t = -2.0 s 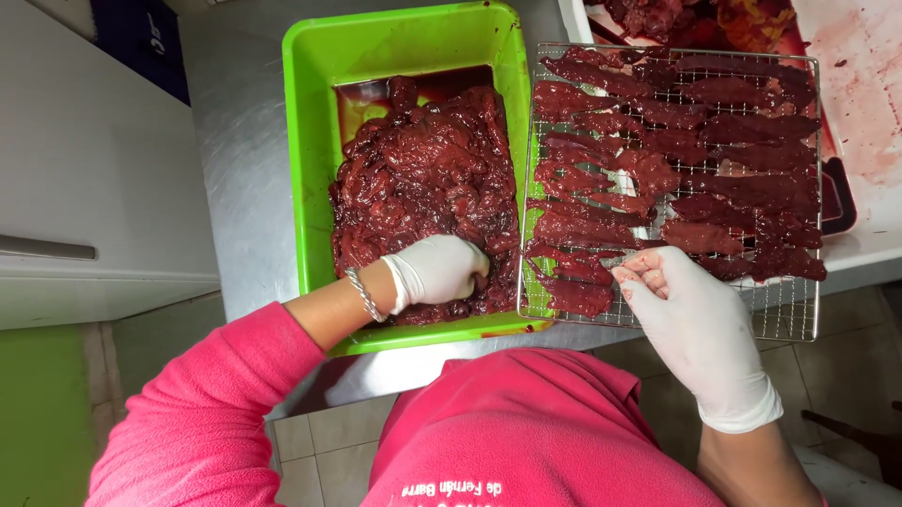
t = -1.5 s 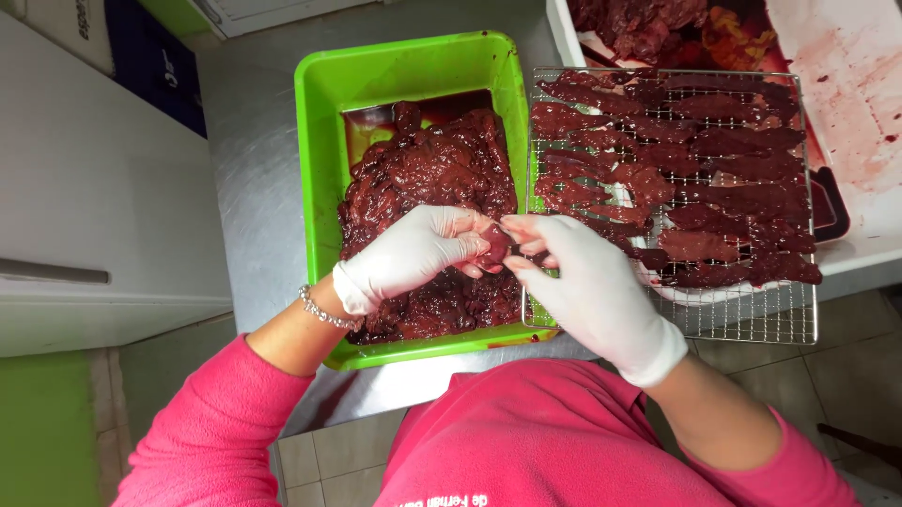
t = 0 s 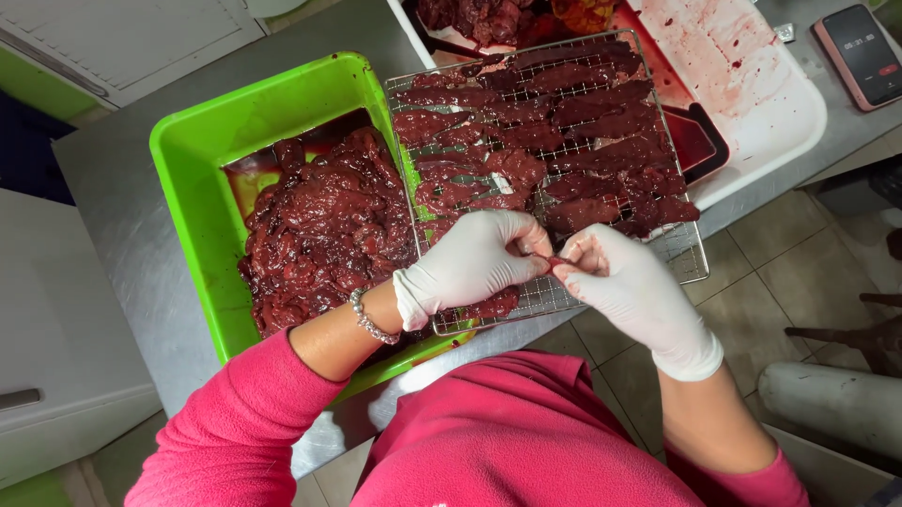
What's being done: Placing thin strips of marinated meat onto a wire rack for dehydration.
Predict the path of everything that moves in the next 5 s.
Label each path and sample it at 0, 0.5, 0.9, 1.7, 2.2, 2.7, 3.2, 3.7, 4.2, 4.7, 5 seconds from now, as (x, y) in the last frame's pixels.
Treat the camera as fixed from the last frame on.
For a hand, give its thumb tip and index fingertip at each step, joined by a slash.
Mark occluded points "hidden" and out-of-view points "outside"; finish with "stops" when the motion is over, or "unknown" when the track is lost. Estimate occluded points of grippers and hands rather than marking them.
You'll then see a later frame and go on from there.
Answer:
small rounded meat slice: (558, 263) (539, 277) stops
long narrow dark meat strip: hidden hidden hidden (393, 264) (367, 268) (382, 253) (377, 249) (396, 220) (507, 199) (619, 212) (634, 236)
left hand: (543, 268)/(542, 260) (538, 248)/(526, 228) (419, 203)/(411, 197) (389, 271)/(392, 263) (359, 247)/(388, 267) (358, 266)/(379, 258) (357, 248)/(383, 259) (386, 228)/(405, 196) (516, 213)/(527, 185) (599, 209)/(608, 211) (606, 234)/(616, 224)
right hand: (560, 276)/(564, 266) (565, 290)/(572, 278) (532, 289)/(527, 277) (512, 289)/(507, 272) (356, 282)/(346, 226) (400, 242)/(390, 238) (393, 256)/(388, 228) (413, 232)/(417, 205) (528, 208)/(533, 186) (630, 196)/(615, 185) (667, 238)/(651, 211)

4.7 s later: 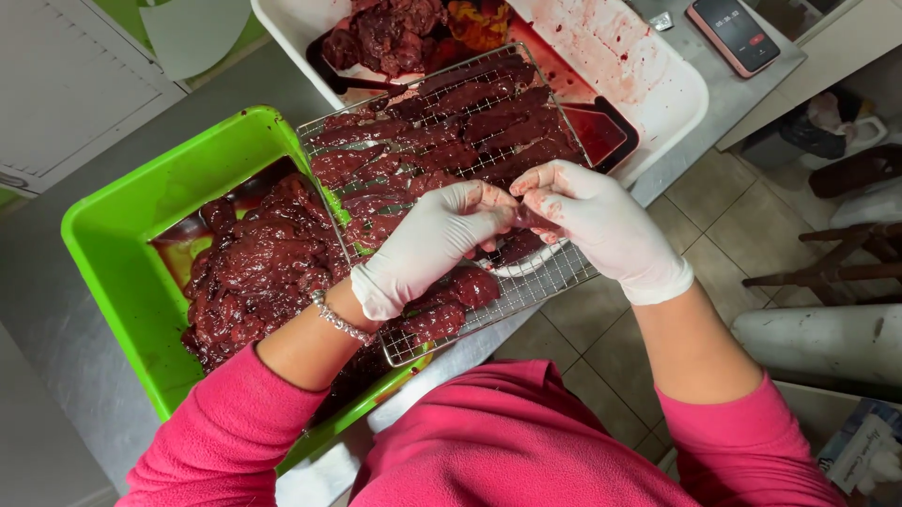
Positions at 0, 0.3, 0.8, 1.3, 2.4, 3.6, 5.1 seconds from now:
long narrow dark meat strip: (528, 217) (550, 237) (572, 248) (555, 243) (545, 250) stops
left hand: (507, 219)/(516, 218) (519, 241)/(528, 229) (539, 270)/(541, 252) (503, 268)/(509, 254) (319, 309)/(321, 283) (299, 330)/(278, 313) (292, 283)/(313, 288)
right hand: (535, 201)/(520, 192) (576, 233)/(558, 210) (593, 236)/(588, 221) (574, 254)/(573, 231) (563, 231)/(550, 197) (432, 279)/(417, 267) (344, 259)/(324, 233)

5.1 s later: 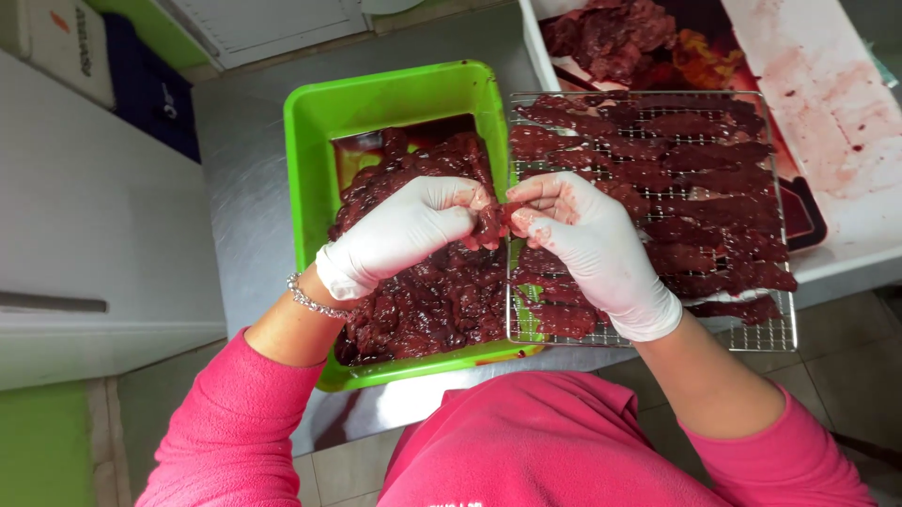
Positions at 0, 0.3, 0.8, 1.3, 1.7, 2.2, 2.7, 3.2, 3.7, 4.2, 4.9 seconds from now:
ragged red meat strip: (492, 223) (533, 210) (577, 216) (617, 224) (666, 239) (688, 290) (638, 316) (656, 301) (676, 299) (708, 284) (648, 320)
left hand: (474, 222)/(488, 234) (530, 209)/(531, 204) (583, 235)/(596, 207) (621, 233)/(610, 208) (696, 261)/(709, 226) (686, 289)/(675, 279) (641, 303)/(618, 293) (682, 303)/(678, 290) (702, 282)/(699, 270) (725, 278)/(726, 264) (632, 314)/(634, 303)
right hand: (525, 221)/(514, 191) (555, 220)/(545, 198) (599, 228)/(593, 187) (635, 243)/(637, 220) (698, 256)/(698, 244) (727, 297)/(734, 290) (695, 324)/(692, 319) (684, 316)/(673, 282) (706, 318)/(717, 305) (714, 298)/(734, 278) (684, 340)/(683, 326)

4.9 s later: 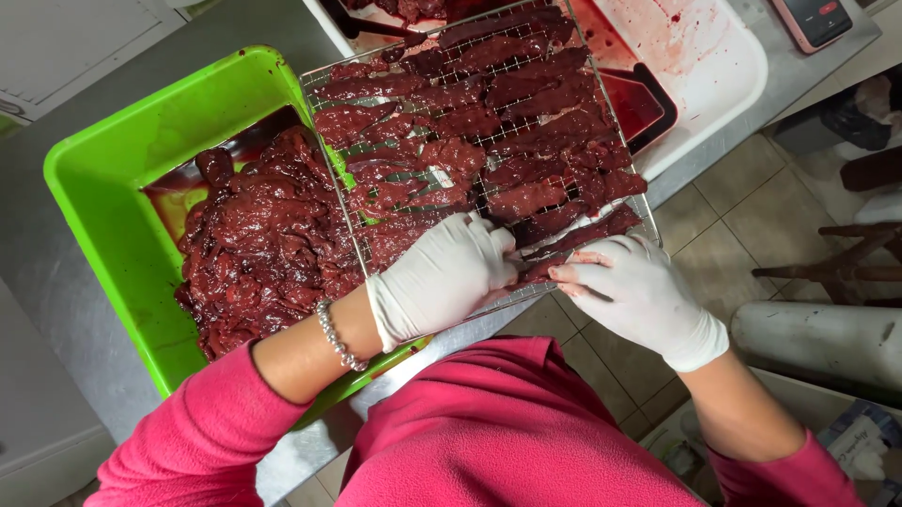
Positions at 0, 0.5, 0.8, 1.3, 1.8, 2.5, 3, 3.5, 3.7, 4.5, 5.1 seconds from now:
ragged red meat strip: (540, 272) (547, 274) (556, 273) (548, 273) (555, 269) (555, 286) stops
short dark meat slice: hidden hidden hidden hidden hidden hidden hidden hidden (319, 265) (534, 210) (615, 238)
left hand: (504, 284)/(505, 270) (488, 288)/(500, 276) (505, 296)/(502, 284) (507, 287)/(506, 277) (495, 285)/(505, 267) (173, 272)/(168, 257) (276, 291)/(283, 288) (337, 276)/(348, 266) (319, 265)/(331, 265) (520, 203)/(531, 194) (583, 247)/(577, 245)
right hand: (567, 287)/(561, 275) (597, 294)/(578, 275) (597, 267)/(592, 244) (573, 276)/(580, 264) (580, 263)/(585, 237) (539, 150)/(536, 134) (541, 174)/(532, 155) (561, 197)/(549, 177) (553, 203)/(544, 182) (547, 218)/(537, 208) (635, 245)/(627, 223)

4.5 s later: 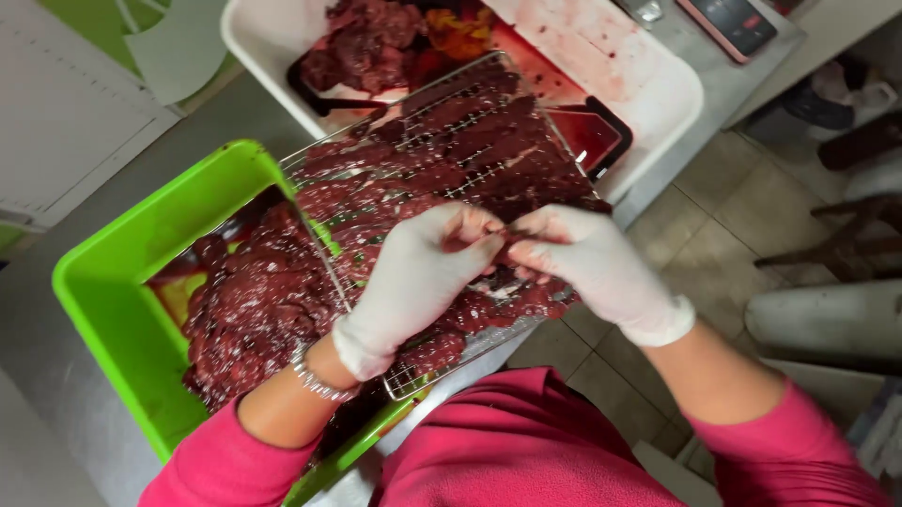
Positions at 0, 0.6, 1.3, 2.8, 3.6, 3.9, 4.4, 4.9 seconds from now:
short dark meat slice: (507, 245) (590, 259) (609, 264) stops
left hand: (493, 241)/(502, 232) (562, 272)/(556, 270) (281, 247)/(271, 232) (265, 326)/(254, 320) (277, 382)/(274, 351) (293, 383)/(300, 366) (267, 348)/(277, 367) (257, 407)/(267, 382)
right hand: (522, 251)/(512, 242) (610, 263)/(600, 244) (610, 225)/(598, 204) (525, 254)/(509, 234) (433, 312)/(415, 290) (428, 325)/(414, 304) (427, 327)/(414, 306) (439, 327)/(422, 306)

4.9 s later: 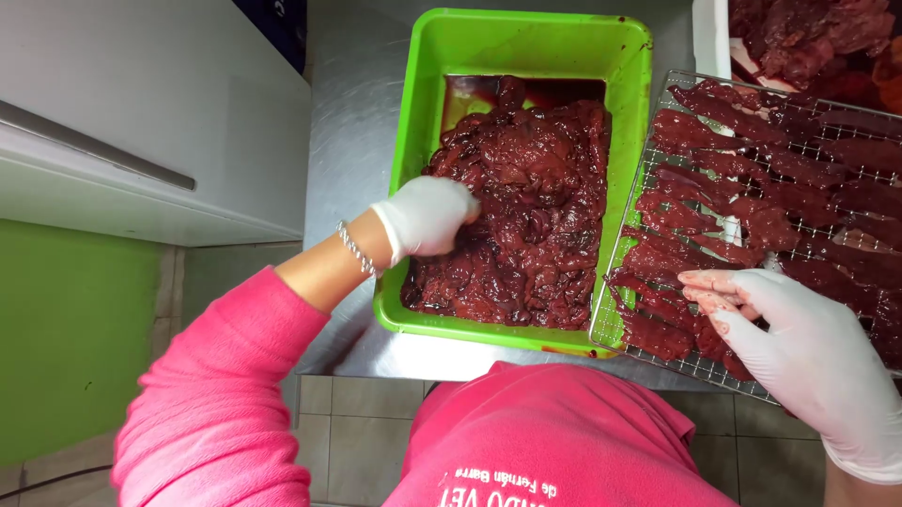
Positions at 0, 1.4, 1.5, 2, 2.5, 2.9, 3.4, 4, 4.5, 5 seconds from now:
small dark red meat strip: hidden hidden hidden hidden (552, 219) (617, 239) (694, 237) (851, 283) (795, 317) (850, 244)
left hand: (454, 230)/(471, 219) (543, 239)/(550, 222) (552, 269)/(569, 247) (539, 265)/(552, 256) (553, 226)/(552, 234) (607, 261)/(603, 253) (680, 251)/(686, 254) (863, 298)/(839, 284) (784, 325)/(778, 316) (839, 243)/(820, 236)
right hand: (704, 308)/(695, 278) (683, 323)/(675, 294) (693, 330)/(681, 296) (705, 340)/(695, 307) (685, 324)/(680, 296) (624, 256)/(634, 196) (695, 248)/(709, 228) (837, 299)/(853, 283) (785, 332)/(811, 332) (865, 257)/(876, 258)

